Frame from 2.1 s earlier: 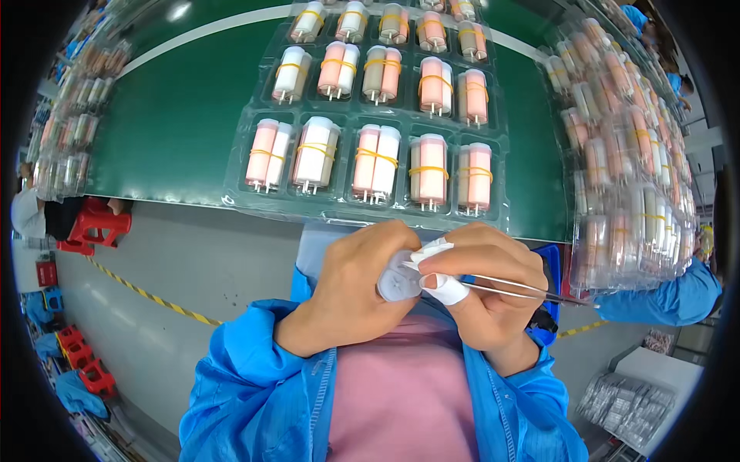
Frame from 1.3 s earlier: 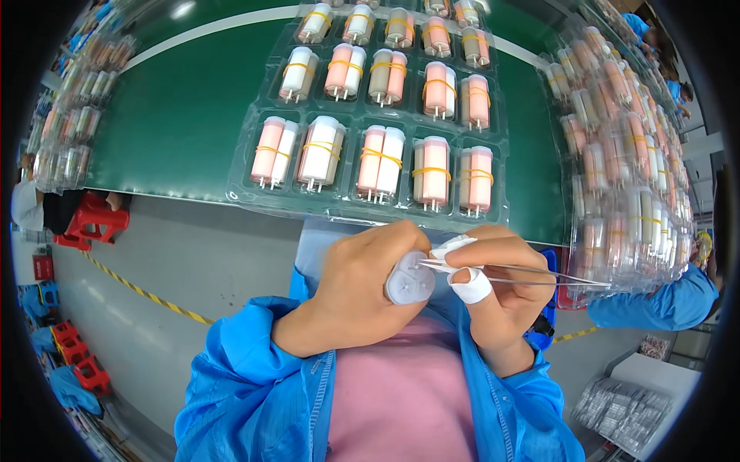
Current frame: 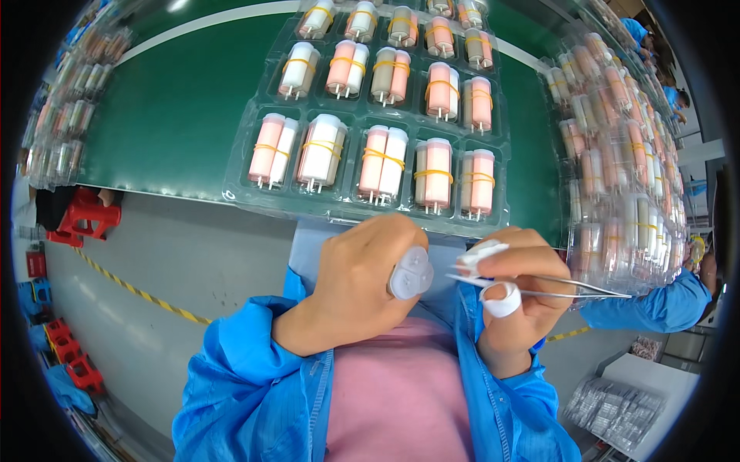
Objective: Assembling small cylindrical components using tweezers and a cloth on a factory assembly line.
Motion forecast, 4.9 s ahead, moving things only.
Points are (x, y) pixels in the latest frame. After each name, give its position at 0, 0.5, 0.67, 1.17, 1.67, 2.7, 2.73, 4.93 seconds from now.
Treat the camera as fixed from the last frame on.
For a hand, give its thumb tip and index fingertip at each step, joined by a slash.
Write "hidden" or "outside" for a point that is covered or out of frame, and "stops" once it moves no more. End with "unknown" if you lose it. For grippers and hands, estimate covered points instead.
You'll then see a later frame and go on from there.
metal tweezers with white tips: (536, 286) (516, 275) (520, 246) (504, 299) (506, 285) (504, 285) (504, 285) (500, 293)
left hand: (422, 267)/(418, 254) (422, 273)/(424, 245) (432, 281)/(436, 229) (432, 281)/(427, 254) (420, 271)/(424, 248) (425, 270)/(423, 248) (424, 270)/(422, 247) (416, 269)/(420, 246)
right hand: (464, 288)/(479, 263) (452, 275)/(463, 249) (469, 254)/(480, 217) (437, 305)/(448, 275) (440, 285)/(446, 267) (441, 284)/(447, 266) (440, 283)/(447, 266) (437, 281)/(437, 271)

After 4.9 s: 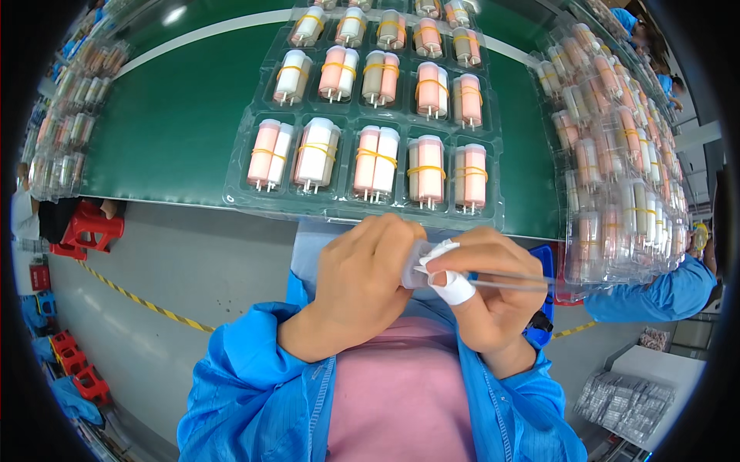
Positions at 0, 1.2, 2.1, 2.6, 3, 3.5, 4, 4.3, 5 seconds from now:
metal tweezers with white tips: (497, 281) (509, 269) (504, 276) (552, 256) (531, 266) (510, 284) (503, 284) (506, 285) (521, 274)
right hand: (434, 272)/(433, 261) (443, 268)/(450, 248) (437, 267)/(438, 253) (484, 257)/(494, 232) (464, 268)/(475, 243) (439, 284)/(448, 258) (435, 279)/(440, 256) (439, 277)/(443, 259) (456, 279)/(470, 248)

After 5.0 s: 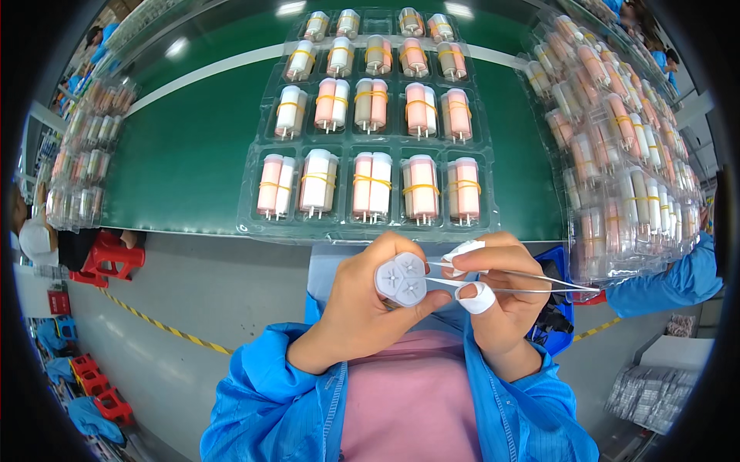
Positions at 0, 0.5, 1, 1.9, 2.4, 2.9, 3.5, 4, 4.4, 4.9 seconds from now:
metal tweezers with white tips: (511, 281) (532, 272) (548, 202) (539, 202) (555, 202) (543, 214) (490, 294) (483, 288) stops
rubber-banded bundle of cylinders, grey and pink: (401, 280) (397, 275) (311, 128) hidden hidden (377, 27) stops
rubber-banded bundle of cylinders, pink, white and grey: (412, 22) (412, 22) (412, 22) (415, 22) outside (342, 249) (400, 279) stops
left hand: (445, 297)/(421, 268) (445, 304)/(424, 272) (331, 154)/(326, 100) (412, 29)/(402, 16) outside (409, 271)/(384, 227) (432, 283)/(417, 266) unknown
right hand: (447, 290)/(458, 259) (471, 277)/(480, 248) (514, 189)/(523, 171) (513, 196)/(516, 181) (531, 189)/(525, 184) (516, 205)/(516, 195) (436, 306)/(441, 277) (425, 297)/(427, 271) stops

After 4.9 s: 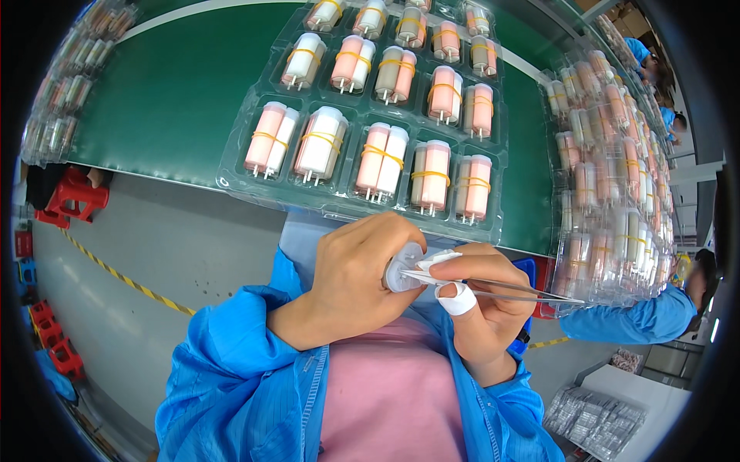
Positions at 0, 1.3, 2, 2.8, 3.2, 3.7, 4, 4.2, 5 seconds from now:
metal tweezers with white tips: (493, 289) (490, 305) (499, 303) (485, 315) stops
right hand: (430, 288)/(438, 266) (423, 295)/(429, 281) (432, 303)/(447, 277) (413, 306)/(429, 279) (412, 299)/(425, 279) (405, 300)/(421, 276) (409, 298)/(421, 279) stops

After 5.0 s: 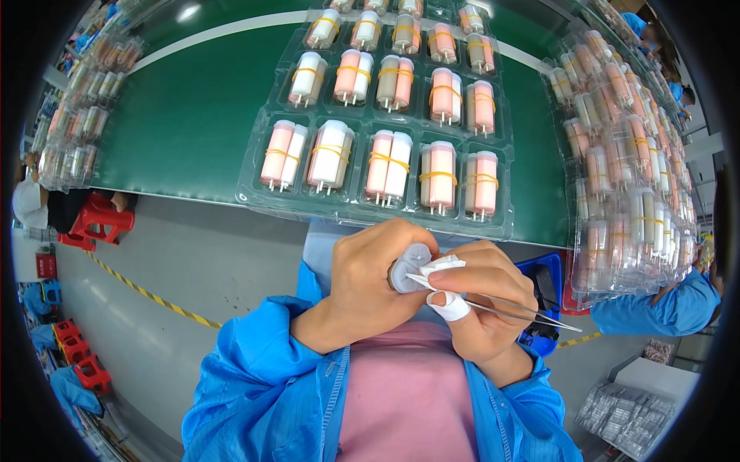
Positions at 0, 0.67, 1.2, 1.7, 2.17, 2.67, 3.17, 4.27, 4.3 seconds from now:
metal tweezers with white tips: (493, 304) (498, 298) (496, 295) (490, 321) (484, 313) (497, 296) (497, 293) (520, 281) (520, 281)
rubber-banded bundle of cylinders, pink, white and grey: (408, 268) (308, 234) (353, 283) (405, 281) (406, 279) (408, 293) (409, 292) (404, 280) (404, 280)
left hand: (445, 273)/(429, 252) (317, 246)/(314, 241) (361, 290)/(355, 279) (438, 281)/(421, 267) (432, 280)/(419, 263) (436, 296)/(426, 276) (435, 294)/(424, 273) (434, 279)/(421, 269) (435, 279)/(421, 269)
right hand: (422, 297)/(434, 276) (434, 309)/(445, 280) (434, 306)/(448, 276) (425, 326)/(438, 298) (420, 315)/(431, 290) (433, 302)/(441, 277) (437, 294)/(442, 272) (459, 283)/(469, 261) (459, 283)/(469, 261)

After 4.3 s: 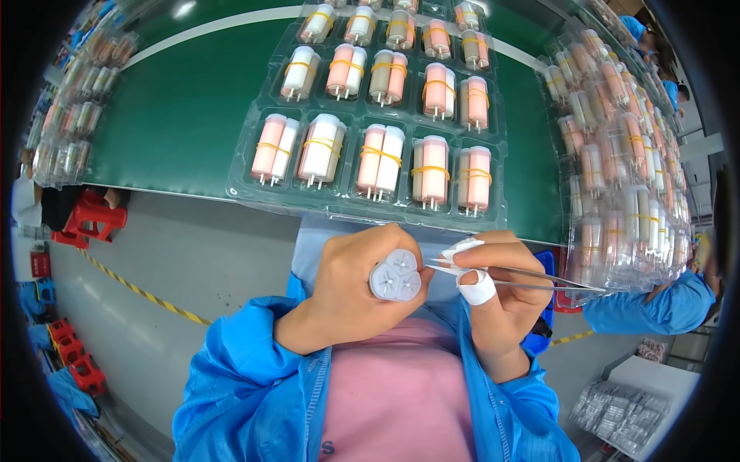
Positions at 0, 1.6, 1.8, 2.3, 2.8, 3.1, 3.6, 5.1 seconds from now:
metal tweezers with white tips: (515, 277) (501, 291) (501, 290) (500, 288) (510, 266) (511, 277) (500, 287) (515, 263)
rubber-banded bundle of cylinders, pink, white and grey: (395, 276) (412, 272) (412, 271) (412, 268) (414, 272) (416, 268) (412, 269) (405, 282)
left hand: (427, 275)/(413, 265) (429, 282)/(430, 250) unknown
right hand: (452, 279)/(462, 257) (436, 288)/(445, 270) (436, 287)/(445, 269) (431, 279)/(436, 267) (431, 273)/(433, 263) (446, 275)/(451, 261) (433, 281)/(439, 264) (471, 268)/(475, 242)

